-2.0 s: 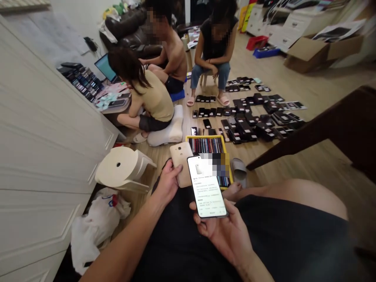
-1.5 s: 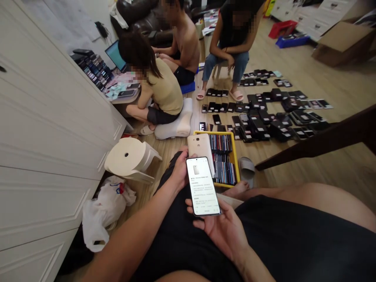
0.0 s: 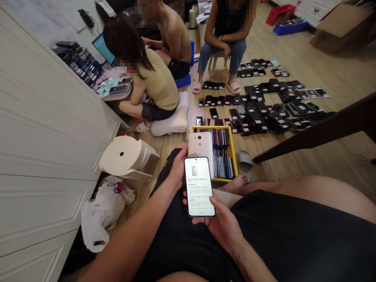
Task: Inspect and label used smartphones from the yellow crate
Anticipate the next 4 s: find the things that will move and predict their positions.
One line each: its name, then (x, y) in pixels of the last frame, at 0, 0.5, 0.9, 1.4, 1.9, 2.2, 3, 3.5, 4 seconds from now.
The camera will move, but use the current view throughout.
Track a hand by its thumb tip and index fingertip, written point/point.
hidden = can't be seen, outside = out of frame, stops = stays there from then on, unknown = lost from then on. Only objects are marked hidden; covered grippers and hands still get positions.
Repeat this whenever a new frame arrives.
gold Huawei smartphone: (201, 149) (201, 149) (199, 150) (200, 156) (201, 156) (201, 155) (200, 157) (173, 186) (178, 193)
black smartphone with lit screen: (200, 186) (200, 187) (212, 184) (225, 181) (225, 180) (225, 180) (224, 181) (211, 188) (209, 191)
left hand: (198, 154)/(196, 151) (199, 155)/(196, 151) (197, 154)/(196, 149) (196, 153)/(196, 150) (196, 153)/(196, 149) (196, 153)/(196, 149) (198, 153)/(197, 148) (175, 178)/(170, 173) (176, 176)/(173, 163)
right hand: (208, 194)/(194, 184) (207, 194)/(195, 184) (220, 192)/(208, 179) (233, 189)/(224, 174) (233, 189)/(221, 175) (233, 189)/(221, 174) (231, 189)/(220, 174) (217, 198)/(207, 184) (215, 202)/(204, 187)

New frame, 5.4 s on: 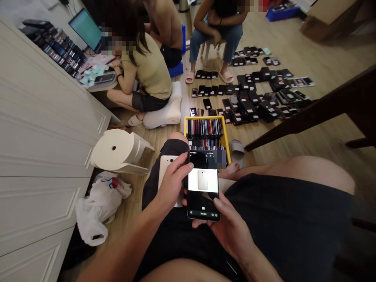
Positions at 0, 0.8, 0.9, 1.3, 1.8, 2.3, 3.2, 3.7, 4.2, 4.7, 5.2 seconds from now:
gold Huawei smartphone: (170, 179) (171, 182) (172, 181) (179, 181) stops
black smartphone with lit screen: (203, 185) (205, 184) (205, 184) (206, 184) (207, 184) (206, 184) (207, 183) (207, 183) (207, 183) (209, 183) (217, 181)
left hand: (193, 163)/(195, 153) (171, 171)/(163, 165) (171, 167)/(166, 167) (176, 170)/(175, 170) (175, 168)/(175, 167) (176, 168)/(175, 168) (176, 168)/(175, 168) (177, 168)/(175, 167) (176, 168)/(175, 167) (176, 167)/(175, 167) (171, 164)/(171, 163)
right hand: (212, 196)/(198, 181) (213, 194)/(199, 183) (213, 193)/(198, 183) (213, 193)/(200, 182) (214, 193)/(200, 183) (213, 193)/(199, 183) (213, 193)/(200, 182) (213, 193)/(200, 181) (213, 193)/(200, 181) (215, 192)/(201, 181) (223, 189)/(213, 173)

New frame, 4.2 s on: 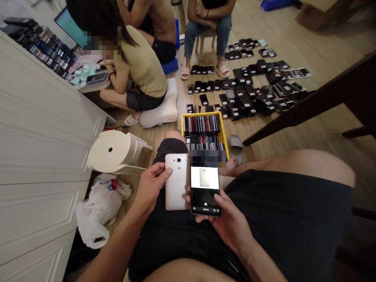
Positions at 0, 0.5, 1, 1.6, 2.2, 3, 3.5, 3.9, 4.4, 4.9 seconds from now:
black smartphone with lit screen: (205, 183) (208, 182) (215, 180) (211, 181) stops
left hand: (173, 168)/(172, 168) (173, 168)/(172, 168) (168, 165)/(168, 164) (170, 164)/(169, 163) (170, 165)/(169, 162) (169, 165)/(168, 163) (172, 171)/(171, 163) (175, 178)/(172, 161) (173, 178)/(171, 161) (169, 174)/(167, 156)
right hand: (212, 193)/(198, 181) (214, 191)/(200, 180) (222, 188)/(211, 172) (217, 190)/(205, 177) (213, 191)/(206, 176) (216, 189)/(206, 178) (213, 188)/(205, 176) (212, 189)/(204, 176) (213, 189)/(204, 177) (218, 189)/(206, 176)

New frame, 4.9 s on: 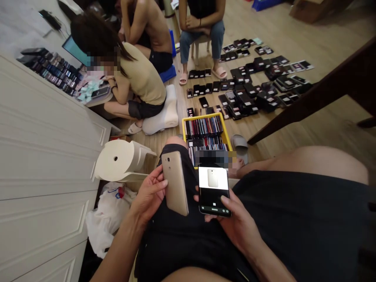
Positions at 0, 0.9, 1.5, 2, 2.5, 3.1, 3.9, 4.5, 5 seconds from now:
gold Huawei smartphone: (175, 183) (176, 182) (176, 182) (178, 182) (178, 181) (178, 181) (179, 182) (177, 175) (194, 158)
left hand: (171, 181)/(168, 163) (172, 180)/(170, 162) (171, 180)/(169, 162) (173, 180)/(169, 162) (173, 180)/(169, 162) (173, 180)/(170, 162) (173, 180)/(169, 163) (172, 171)/(179, 167) (197, 158)/(200, 160)

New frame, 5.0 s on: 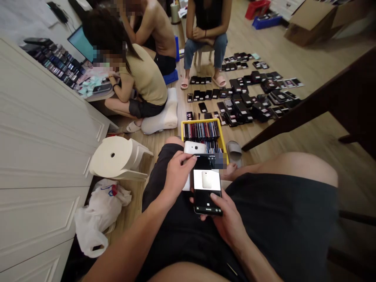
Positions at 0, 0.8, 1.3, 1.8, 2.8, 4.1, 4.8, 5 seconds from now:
gold Huawei smartphone: (193, 157) (192, 159) (190, 160) (190, 160) (187, 165) (172, 160) (169, 164) (171, 165)
black smartphone with lit screen: (207, 183) (206, 183) (204, 183) (204, 183) (211, 180) stops
left hand: (195, 157)/(198, 159) (192, 154)/(192, 165) (191, 156)/(192, 164) (191, 158)/(195, 162) (184, 164)/(184, 153) (170, 154)/(170, 143) (155, 149)/(179, 147) (161, 149)/(181, 147)
right hand: (209, 192)/(201, 184) (209, 191)/(201, 182) (209, 192)/(199, 181) (208, 193)/(199, 181) (212, 190)/(206, 179) (215, 187)/(208, 177) stops

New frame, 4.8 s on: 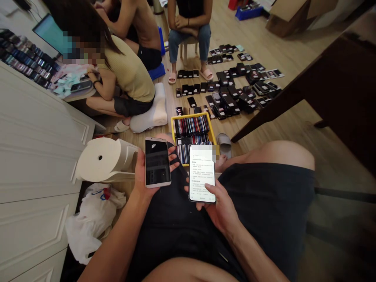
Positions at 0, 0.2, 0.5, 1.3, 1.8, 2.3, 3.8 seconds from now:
black smartphone with lit screen: (202, 173) (202, 173) (202, 173) (194, 175) stops
left hand: (141, 148)/(166, 144) (147, 148)/(168, 144) (148, 147)/(168, 143) (149, 146)/(169, 143) (151, 146)/(170, 142) (151, 146)/(170, 142) (153, 146)/(174, 145)
right hand: (203, 182)/(197, 172) (203, 179)/(196, 172) (205, 175)/(195, 172) (194, 202)/(189, 175) (193, 202)/(188, 176) (194, 202)/(189, 177) (193, 197)/(190, 175)

